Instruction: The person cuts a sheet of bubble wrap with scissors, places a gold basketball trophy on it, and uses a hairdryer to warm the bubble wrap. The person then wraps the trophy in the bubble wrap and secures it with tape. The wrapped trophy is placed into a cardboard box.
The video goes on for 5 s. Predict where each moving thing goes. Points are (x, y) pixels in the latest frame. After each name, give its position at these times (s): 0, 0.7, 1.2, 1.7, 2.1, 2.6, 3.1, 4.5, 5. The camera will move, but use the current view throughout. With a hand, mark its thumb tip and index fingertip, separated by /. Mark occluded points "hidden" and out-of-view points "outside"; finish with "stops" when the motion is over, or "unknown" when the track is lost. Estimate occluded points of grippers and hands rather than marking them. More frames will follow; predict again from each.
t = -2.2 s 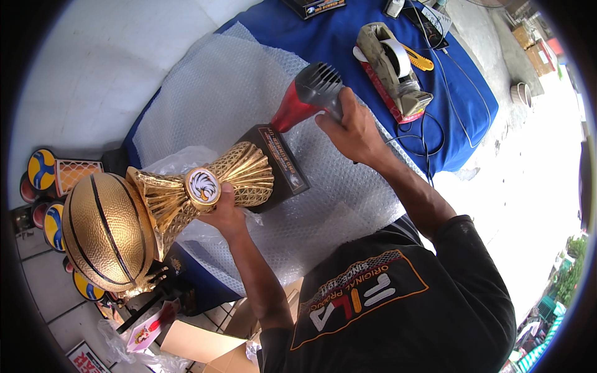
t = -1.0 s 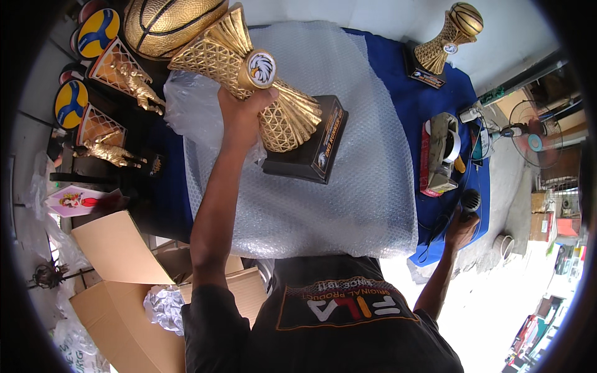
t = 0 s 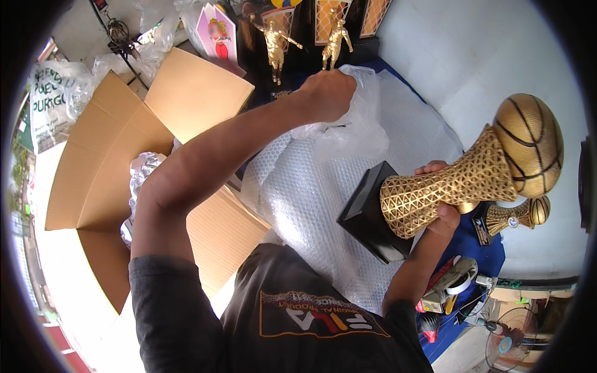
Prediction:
large gold basketball trophy: (457, 185) (501, 188) (554, 191) (548, 246) (509, 229) (510, 228) (511, 247) (521, 224) (472, 153)
clear plastic bag: (353, 117) (415, 106) (470, 95) (441, 75) (494, 155) (417, 112) (408, 170) (438, 205) (371, 156)
left hand: (341, 103)/(342, 96) (360, 44)/(361, 40) (405, 131)/(419, 112) (405, 36)/(411, 40) (472, 178)/(482, 179) (354, 33)/(376, 22) (436, 165)/(441, 156) (410, 264)/(423, 256) (417, 201)/(435, 147)
right hand: (440, 207)/(435, 164) (522, 211)/(506, 154) (577, 208)/(574, 175) (566, 276)/(578, 218) (535, 251)/(526, 187) (522, 240)/(519, 208) (509, 273)/(504, 209) (492, 194)/(512, 204) (417, 170)/(450, 149)

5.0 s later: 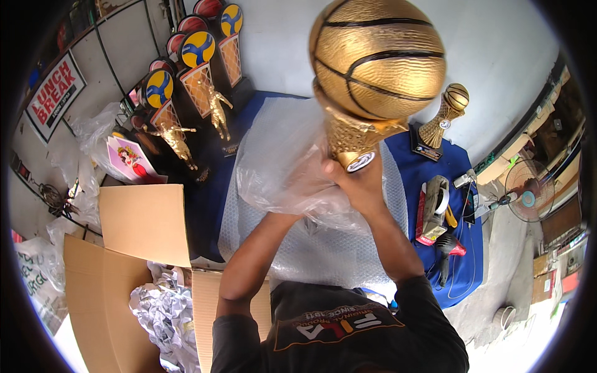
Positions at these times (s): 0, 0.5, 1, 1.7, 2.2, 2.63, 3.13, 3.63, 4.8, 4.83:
large gold basketball trophy: (362, 117) (322, 142) (320, 160) (321, 170) (322, 168) (316, 150) (295, 86) (273, 90) (318, 214) (318, 213)
clear plastic bag: (294, 177) (381, 156) (325, 165) (328, 185) (323, 178) (314, 158) (301, 101) (275, 105) (317, 218) (318, 215)
left hand: (349, 180)/(334, 134) (328, 195)/(323, 148) (347, 174)/(329, 97) (348, 78)/(356, 64) (360, 138)/(364, 100) (309, 41)/(314, 35) outside outside (244, 182)/(239, 177) (247, 182)/(241, 176)
right hand: (329, 163)/(346, 126) (427, 112)/(427, 95) (337, 117)/(323, 90) (310, 141)/(306, 109) (325, 84)/(313, 52) (340, 127)/(335, 120) (331, 172)/(338, 158) (337, 157)/(312, 164) (382, 149)/(382, 149) (376, 144)/(378, 140)

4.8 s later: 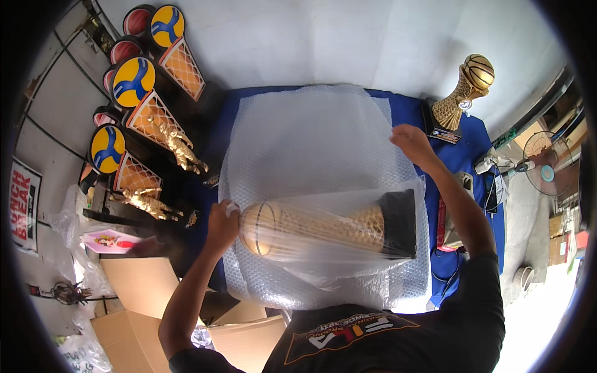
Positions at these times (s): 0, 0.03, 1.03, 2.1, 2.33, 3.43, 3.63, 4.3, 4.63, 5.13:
bubble wrap sheet: (317, 177) (317, 177) (322, 246) (323, 232) (317, 236) (325, 192) (327, 191) (325, 186) (325, 180) (325, 174)
left hand: (238, 212)/(231, 204) (241, 213)/(233, 203) (238, 219)/(237, 200) (267, 258)/(259, 197) (259, 262)/(255, 213) (377, 237)/(380, 211) (364, 241)/(367, 225) (302, 222)/(291, 212) (305, 203)/(288, 208) (287, 180)/(300, 166)
right hand: (392, 142)/(392, 138) (384, 135)/(385, 128) (386, 300)/(358, 282) (389, 279)/(392, 257) (399, 270)/(406, 203) (394, 173)/(394, 153) (393, 161)/(392, 140) (390, 131)/(390, 113) stops

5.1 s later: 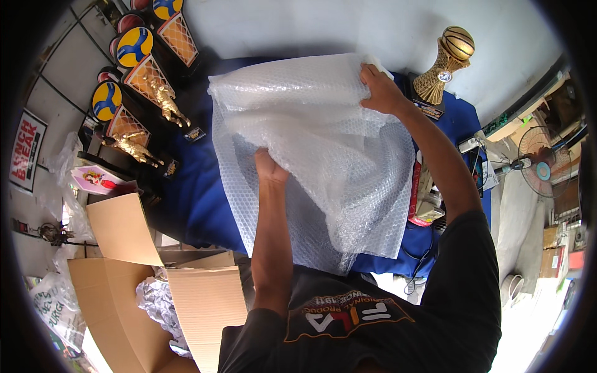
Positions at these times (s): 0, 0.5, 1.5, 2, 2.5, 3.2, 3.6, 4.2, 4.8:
bubble wrap sheet: (312, 149) (309, 159) (290, 167) (299, 157) (299, 144) (288, 129) (276, 114) (298, 135) (293, 125)
left hand: (259, 137)/(274, 126) (234, 185)/(238, 179) (284, 269)/(292, 243) (283, 168)/(292, 147) (339, 104)/(334, 102) (284, 113)/(293, 100) (228, 53)/(223, 39) (260, 69)/(256, 68) (254, 117)/(249, 96)
right hand: (364, 100)/(365, 81) (365, 103)/(366, 84) (333, 191)/(343, 184) (347, 199)/(349, 197) (312, 235)/(316, 212) (343, 106)/(351, 93) (351, 101)/(368, 95) (371, 112)/(384, 117) (342, 155)/(356, 154)

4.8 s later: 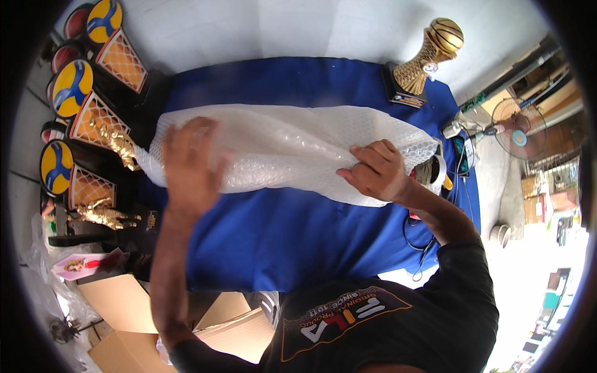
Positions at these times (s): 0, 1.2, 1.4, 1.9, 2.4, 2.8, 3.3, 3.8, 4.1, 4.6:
bubble wrap sheet: (289, 154) (309, 188) (300, 190) (275, 184) (257, 176) (269, 184) (284, 177) (297, 167) (297, 175) (289, 180)
left hand: (241, 153)/(230, 128) (325, 219)/(319, 220) (326, 217)/(320, 218) (334, 213)/(332, 209) (343, 217)/(342, 206) (247, 190)/(230, 143) (248, 184)/(232, 167) (236, 166)/(230, 150) (232, 182)/(226, 177) (209, 181)/(206, 180)
right hand: (344, 174)/(362, 172) (453, 220)/(447, 215) (421, 222)/(420, 219) (348, 255)/(352, 254) (364, 193)/(360, 182) (345, 211)/(355, 158) (384, 194)/(366, 154) (438, 178)/(455, 172) (442, 187)/(436, 192) (433, 223)/(433, 219)

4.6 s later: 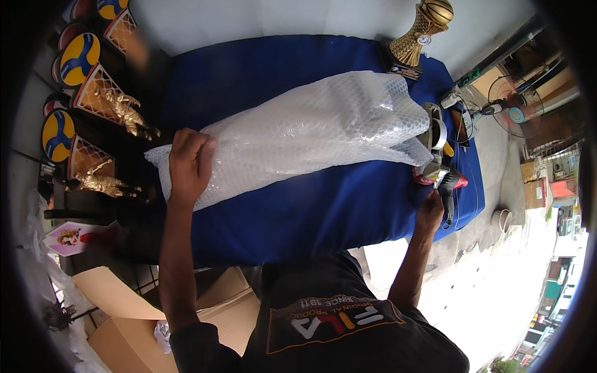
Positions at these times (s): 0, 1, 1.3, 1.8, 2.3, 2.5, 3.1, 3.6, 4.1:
bubble wrap sheet: (294, 138) (267, 149) (275, 145) (290, 150) (282, 147) (287, 155) (275, 155) (261, 163) (275, 163)
left hand: (213, 141)/(210, 141) (225, 130)/(215, 137) (242, 156)/(214, 151) (220, 216)/(207, 170) (348, 158)/(330, 136) (348, 140)/(334, 131) (342, 104)/(319, 105) (301, 153)/(298, 135) (283, 135)/(307, 138)
right hand: (436, 192)/(436, 188) (241, 116)/(245, 108) (260, 127)/(275, 119) (369, 151)/(375, 139) (364, 171)/(366, 157) (356, 158)/(357, 144) (328, 140)/(312, 137) (336, 138)/(348, 114) (345, 139)/(332, 137)

